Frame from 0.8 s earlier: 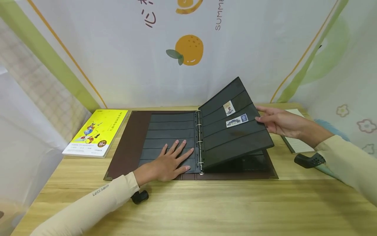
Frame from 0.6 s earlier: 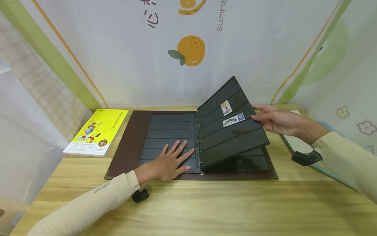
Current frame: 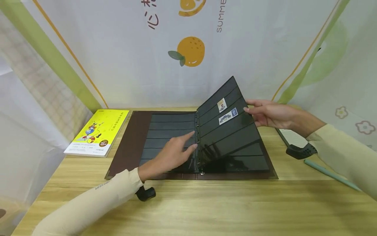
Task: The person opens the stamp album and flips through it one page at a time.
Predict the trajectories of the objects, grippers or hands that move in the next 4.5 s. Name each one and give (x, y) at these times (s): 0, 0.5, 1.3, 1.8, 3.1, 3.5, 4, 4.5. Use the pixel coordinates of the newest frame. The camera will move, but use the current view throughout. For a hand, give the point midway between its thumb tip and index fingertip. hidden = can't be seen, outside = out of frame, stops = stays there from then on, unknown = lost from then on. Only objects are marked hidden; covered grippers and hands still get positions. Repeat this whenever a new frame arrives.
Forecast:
black album page with two pale stamps: (224, 123) (217, 117) (185, 127) (172, 133) (174, 140) stops
black album page with orange and gray stamps: (236, 157) (236, 157) (236, 157) (236, 157) (236, 157) (236, 157) (236, 157) (232, 132)
left hand: (198, 140) (237, 118) (177, 112) (145, 130) (145, 157) (179, 157) (184, 158) unknown
right hand: (247, 104) (233, 98) (234, 125) (236, 155) (238, 150) (247, 124) (245, 119) (249, 111)

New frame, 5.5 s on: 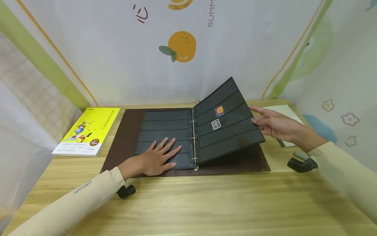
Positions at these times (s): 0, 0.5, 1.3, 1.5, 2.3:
black album page with orange and gray stamps: (226, 123) (221, 118) (215, 115) (213, 113) (194, 116)
right hand: (252, 111) (246, 107) (233, 97) (227, 95) (209, 95)

